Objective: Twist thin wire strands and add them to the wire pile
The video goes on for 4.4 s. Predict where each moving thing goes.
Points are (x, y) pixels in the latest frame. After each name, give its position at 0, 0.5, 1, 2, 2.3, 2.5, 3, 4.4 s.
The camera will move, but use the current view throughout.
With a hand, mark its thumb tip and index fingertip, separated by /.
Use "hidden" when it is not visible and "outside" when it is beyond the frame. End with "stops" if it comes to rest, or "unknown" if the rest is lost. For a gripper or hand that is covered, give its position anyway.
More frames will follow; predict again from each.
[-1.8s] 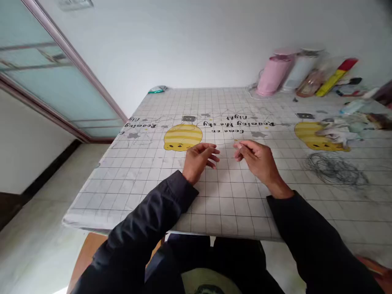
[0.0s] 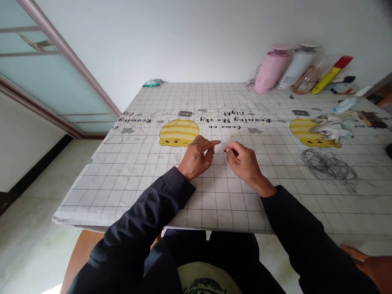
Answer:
thin wire strand: (223, 147) (225, 148) (225, 151) (226, 148) (226, 145) (226, 145) (226, 146) (233, 142)
left hand: (212, 148)/(224, 144) (216, 151)/(226, 147) (222, 153)/(226, 161) (221, 152)/(223, 136) (223, 149)/(222, 143) (221, 149)/(222, 147) (218, 150)/(222, 152) (215, 146)/(212, 139)
right hand: (226, 150)/(227, 156) (229, 151)/(229, 156) (227, 154)/(230, 158) (229, 148)/(230, 154) (231, 145)/(232, 152) (231, 147)/(232, 153) (233, 149)/(235, 156) (236, 142)/(237, 148)

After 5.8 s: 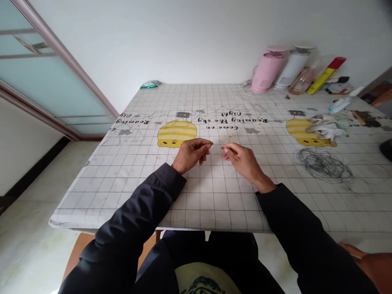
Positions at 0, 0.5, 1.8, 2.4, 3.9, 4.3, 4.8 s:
left hand: (214, 145)/(213, 146) (210, 142)/(211, 147) (210, 147)/(213, 146) (210, 153)/(211, 157) (207, 146)/(211, 147) (211, 148)/(211, 142) (209, 147)/(210, 149)
right hand: (224, 149)/(221, 150) (225, 146)/(217, 148) (217, 152)/(219, 144) (218, 153)/(212, 158) (224, 142)/(219, 144) (224, 141)/(223, 147) (230, 141)/(228, 144)

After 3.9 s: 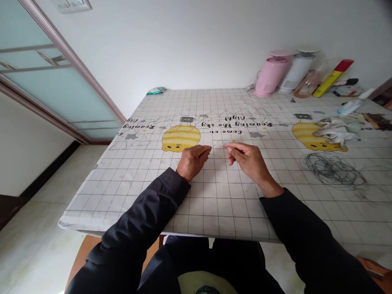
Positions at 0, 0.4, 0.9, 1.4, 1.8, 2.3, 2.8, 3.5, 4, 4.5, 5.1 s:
thin wire strand: (218, 146) (220, 148) (222, 146) (226, 148) (224, 153) (224, 149) stops
left hand: (211, 151)/(215, 152) (214, 153)/(215, 146) (213, 152)/(213, 154) (224, 162)/(225, 150) (221, 159)/(220, 161) (218, 152)/(213, 142) (221, 158)/(217, 146) (219, 154)/(214, 148) (216, 154)/(216, 156) (217, 149)/(216, 157) (216, 148)/(218, 149)
right hand: (228, 147)/(223, 149) (228, 146)/(226, 152) (233, 146)/(231, 149) (228, 149)/(227, 151) stops

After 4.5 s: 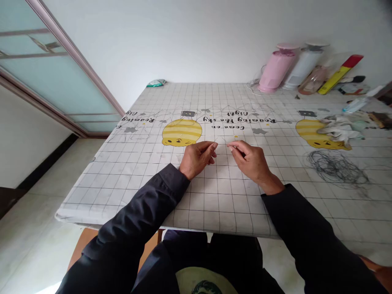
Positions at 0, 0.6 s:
left hand: (219, 144)/(218, 152) (219, 142)/(220, 144)

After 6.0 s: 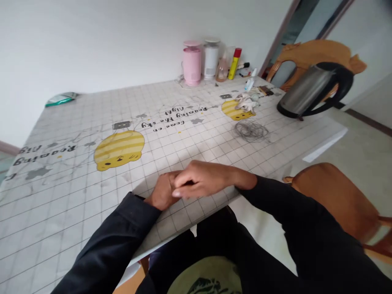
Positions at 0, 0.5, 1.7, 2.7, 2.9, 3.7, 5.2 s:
thin wire strand: hidden hidden hidden (270, 127) (271, 132) hidden (300, 126)
tangled pile of dark wire: (251, 131) (251, 131) (251, 131) (265, 133) (267, 139) stops
right hand: (173, 201)/(192, 196) (289, 115)/(291, 125) (267, 124)/(262, 122) (267, 117)/(270, 118) (265, 126)/(270, 128) unknown

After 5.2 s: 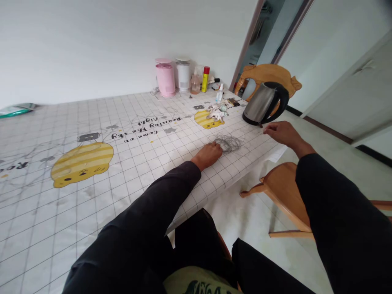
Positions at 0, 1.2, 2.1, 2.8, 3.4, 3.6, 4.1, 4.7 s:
thin wire strand: (256, 133) (104, 161) (111, 163) (119, 164) (124, 167) (125, 166) (123, 153) (115, 158)
tangled pile of dark wire: (228, 144) (213, 151) stops
left hand: (216, 151)/(217, 154) (98, 159)/(101, 169) (91, 159)/(107, 167) (107, 173)/(116, 164) (115, 179)/(123, 170) (116, 177)/(125, 168) (101, 161)/(120, 165) (90, 157)/(105, 169)
right hand: (262, 131)/(265, 133) (110, 159)/(114, 162) (126, 162)/(119, 163) (130, 163)/(125, 164) (131, 162)/(128, 165) (132, 161)/(129, 163) (139, 151)/(137, 151) (122, 156)/(132, 160)

